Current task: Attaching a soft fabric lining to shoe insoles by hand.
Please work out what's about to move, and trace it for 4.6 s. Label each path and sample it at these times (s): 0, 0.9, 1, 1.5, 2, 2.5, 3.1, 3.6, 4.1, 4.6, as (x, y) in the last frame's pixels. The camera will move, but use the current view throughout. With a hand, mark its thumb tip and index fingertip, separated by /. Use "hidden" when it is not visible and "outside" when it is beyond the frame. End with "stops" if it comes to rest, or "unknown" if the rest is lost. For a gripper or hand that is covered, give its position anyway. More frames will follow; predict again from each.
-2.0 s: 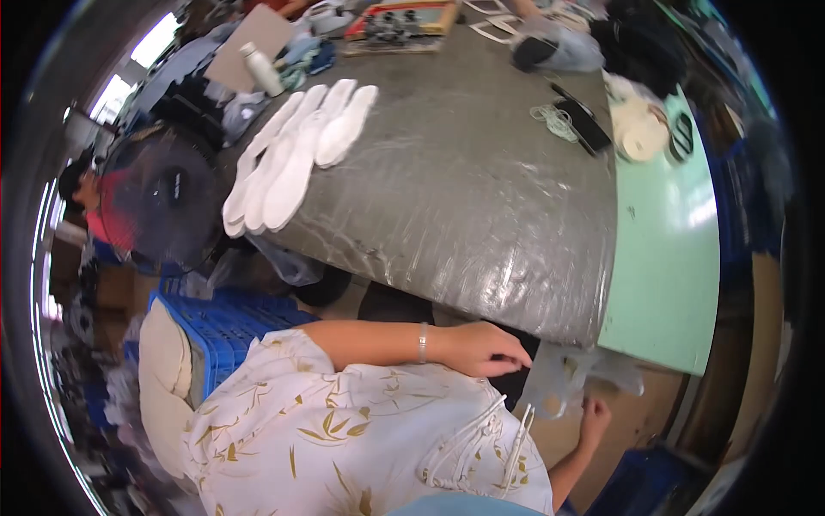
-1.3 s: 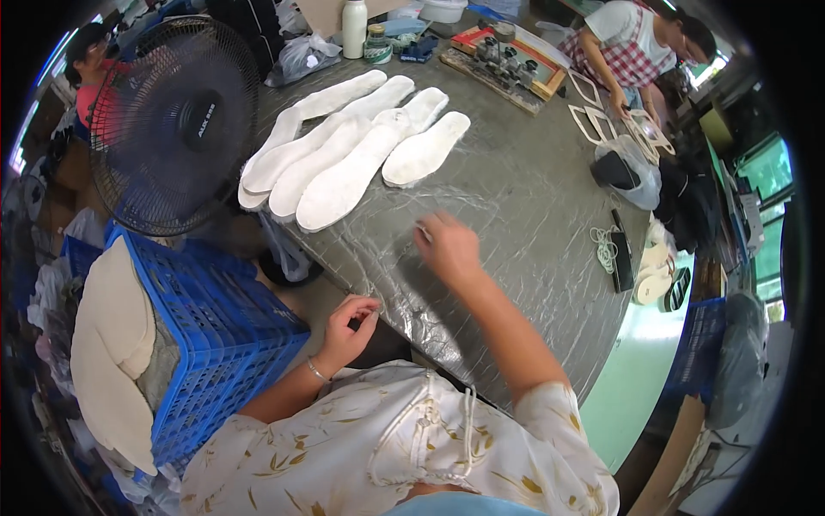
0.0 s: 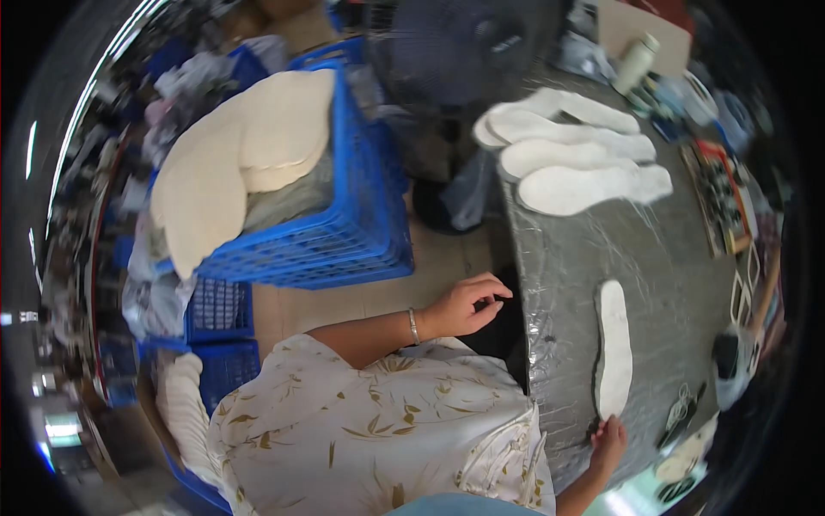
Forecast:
white fluffy fabric lining: (614, 351) (607, 392) stops
fanned stack of beige insoles: (204, 193) (208, 200) (204, 201) (184, 206) (190, 188) (211, 180) (263, 185) (262, 181) (279, 173) (279, 173)
beige insole with number mark: hidden (236, 176) (236, 176) (227, 177) (245, 162) (314, 125) (340, 145) (336, 120) (366, 13) (583, 295)
left hand: (498, 307)/(510, 297) (163, 240)/(168, 241) (154, 239)/(160, 232) (165, 254)/(166, 228) (192, 257)/(186, 228) (236, 256)/(227, 209) (314, 232)/(308, 212) (322, 227)/(316, 208) (308, 226)/(274, 187) (495, 258)/(505, 237)
right hand: (616, 416)/(610, 422) (660, 396)/(659, 387) (649, 376)/(647, 369) (402, 271)/(395, 239) (256, 227)/(241, 204) (318, 193)/(300, 175) (351, 194)/(351, 185) (328, 98)/(331, 99) (354, 37)/(352, 23) (644, 428)/(656, 413)

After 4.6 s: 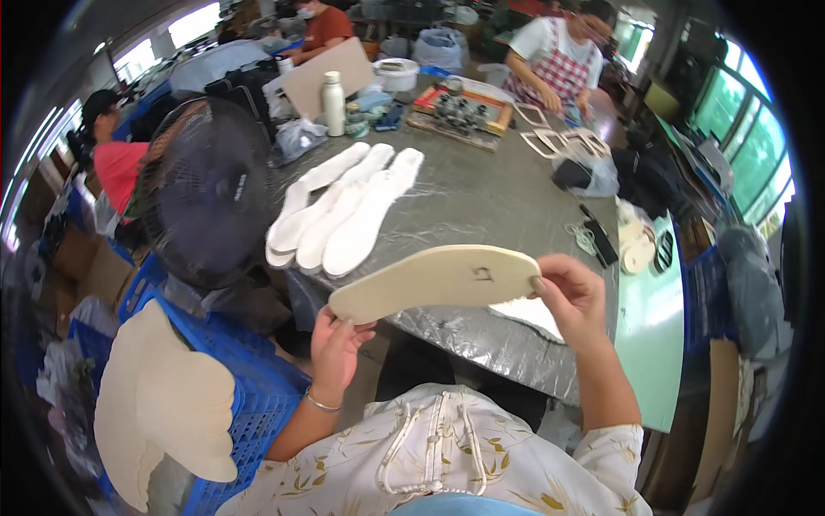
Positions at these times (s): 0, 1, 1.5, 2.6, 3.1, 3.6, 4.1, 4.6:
beige insole with number mark: (436, 280) (480, 336) (466, 336) (458, 340) (471, 351) (507, 356) (516, 351) (515, 350)
left hand: (349, 321)/(344, 304) (453, 296)/(451, 294) (448, 288)/(446, 287) (440, 290)/(438, 288) (444, 300)/(445, 297) (469, 309)/(471, 304) (474, 304)/(476, 303) (469, 310)/(469, 308)
right hand: (534, 284)/(529, 270) (579, 343)/(573, 350) (577, 342)/(570, 349) (575, 344)/(571, 348) (575, 347)/(572, 350) (581, 357)/(578, 361) stops

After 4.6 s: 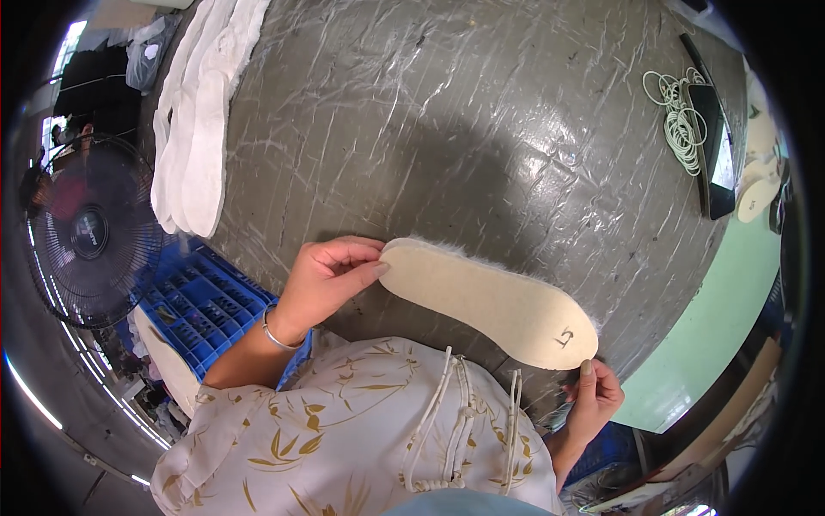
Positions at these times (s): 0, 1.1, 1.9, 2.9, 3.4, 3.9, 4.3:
white fluffy fabric lining: (464, 255) (453, 250) (420, 259) (462, 266) (457, 249) (418, 297) (482, 361)
beige insole with number mark: (490, 302) (456, 291) (433, 300) (439, 304) (471, 295) (457, 307) (478, 346)
left hand: (377, 271)/(383, 261) (388, 278)/(391, 268) (399, 295)/(391, 280) (386, 264)/(403, 250) (369, 248)/(380, 215) (393, 241)/(411, 177) (466, 340)/(518, 247)
right hand: (587, 363)/(582, 363) (489, 314)/(494, 288) (433, 285)/(432, 274) (473, 287)/(494, 225) (569, 333)/(591, 305) (428, 333)/(481, 258) (435, 354)/(528, 254)

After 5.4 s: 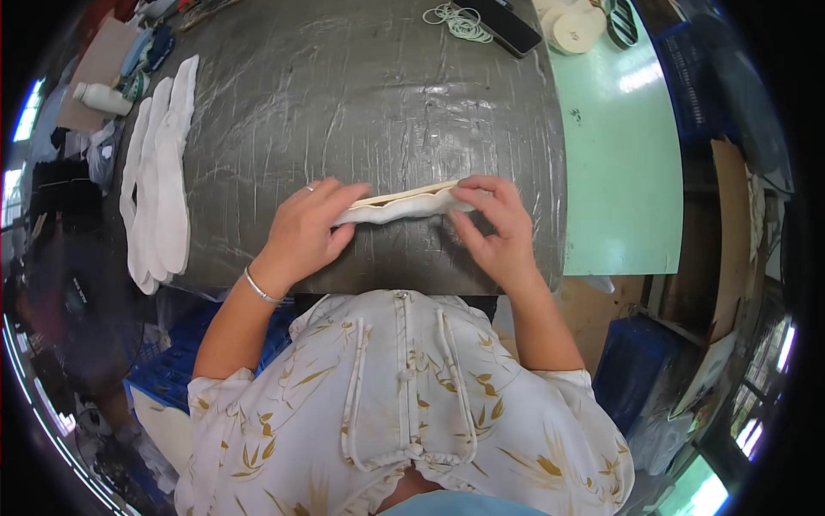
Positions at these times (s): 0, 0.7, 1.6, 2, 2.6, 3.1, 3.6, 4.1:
white fluffy fabric lining: (400, 213) (372, 217) (393, 210) (397, 211) (398, 212) (411, 217) (412, 217) (431, 223)
beige insole with number mark: (402, 195) (370, 204) (392, 198) (394, 197) (399, 199) (412, 202) (412, 203) (433, 207)
left hand: (346, 223)/(365, 190) (364, 221)/(365, 199) (382, 218)/(384, 190) (384, 211)/(385, 195) (394, 211)/(394, 200) (395, 214)/(394, 203) (404, 222)/(403, 204) (422, 216)/(425, 207)
right hand: (455, 217)/(457, 196) (396, 213)/(398, 208) (422, 210)/(419, 198) (419, 207)/(419, 196) (420, 204)/(424, 202) (442, 217)/(444, 207) (441, 213)/(448, 208) (458, 215)/(464, 187)

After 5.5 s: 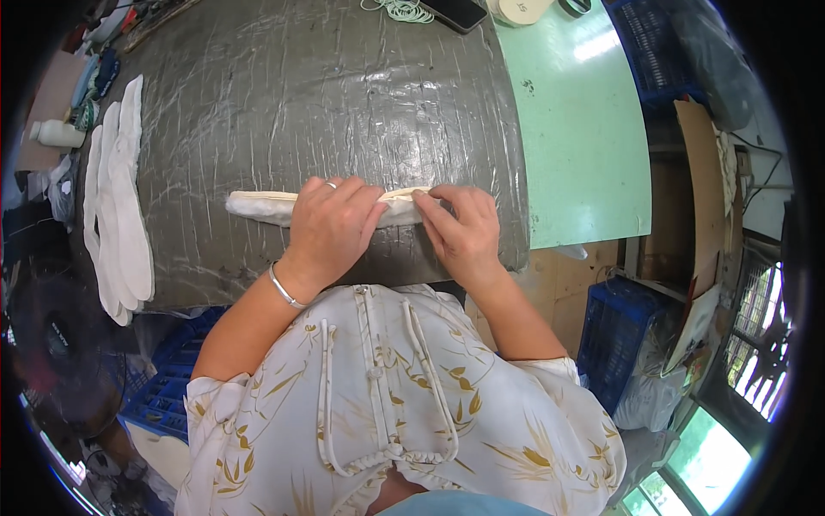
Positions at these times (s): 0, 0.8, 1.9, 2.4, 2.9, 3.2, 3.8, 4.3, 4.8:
white fluffy fabric lining: (389, 214) (387, 208) (353, 140) (323, 165) (320, 158) (329, 161) (318, 110) (320, 152) (338, 155)
beige insole with number mark: (389, 195) (385, 189) (349, 84) (294, 152) (289, 143) (300, 139) (290, 102) (293, 148) (322, 95)
left hand: (381, 208)/(377, 199) (373, 204)/(372, 191) (345, 62)/(362, 67) (306, 50)/(313, 86) (313, 43)/(320, 73) (327, 49)/(332, 69) (280, 4)/(289, 22) (311, 34)/(322, 48) (328, 46)/(339, 64)
right hand: (429, 216)/(421, 196) (429, 198)/(434, 173) (420, 78)/(420, 47) (353, 76)/(331, 48) (352, 78)/(328, 44) (342, 75)/(327, 59) (324, 155)/(300, 143) (329, 60)/(315, 42) (387, 127)/(342, 94)

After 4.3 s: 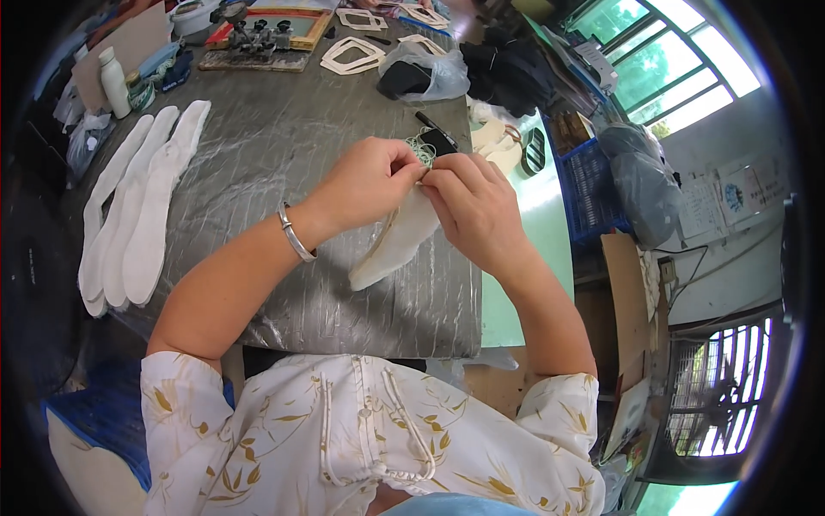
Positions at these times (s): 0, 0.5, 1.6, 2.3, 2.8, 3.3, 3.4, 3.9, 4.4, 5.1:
white fluffy fabric lining: (402, 237) (410, 243) (421, 246) (415, 245) (415, 255) (416, 256) (421, 260) (428, 262) (428, 265) (412, 237)
beige insole with number mark: (387, 230) (413, 208) (433, 214) (425, 223) (418, 240) (432, 239) (436, 238) (439, 237) (436, 243) (419, 208)
left hand: (419, 173)/(414, 181) (423, 183)/(420, 194) (416, 256)/(429, 236) (392, 250)/(415, 233) (383, 255)/(413, 244) (427, 251)/(432, 241) (422, 247)/(429, 239) (415, 251)/(424, 243) (413, 256)/(425, 248) (395, 216)/(406, 202)
right hand: (430, 193)/(432, 183) (441, 235)/(434, 212) (459, 243)/(464, 213) (450, 238)/(448, 228) (449, 243)/(452, 239) (448, 249)/(452, 247) (442, 252)/(448, 244) (461, 255)/(463, 244) (458, 257)/(461, 252) (440, 247)/(448, 223)

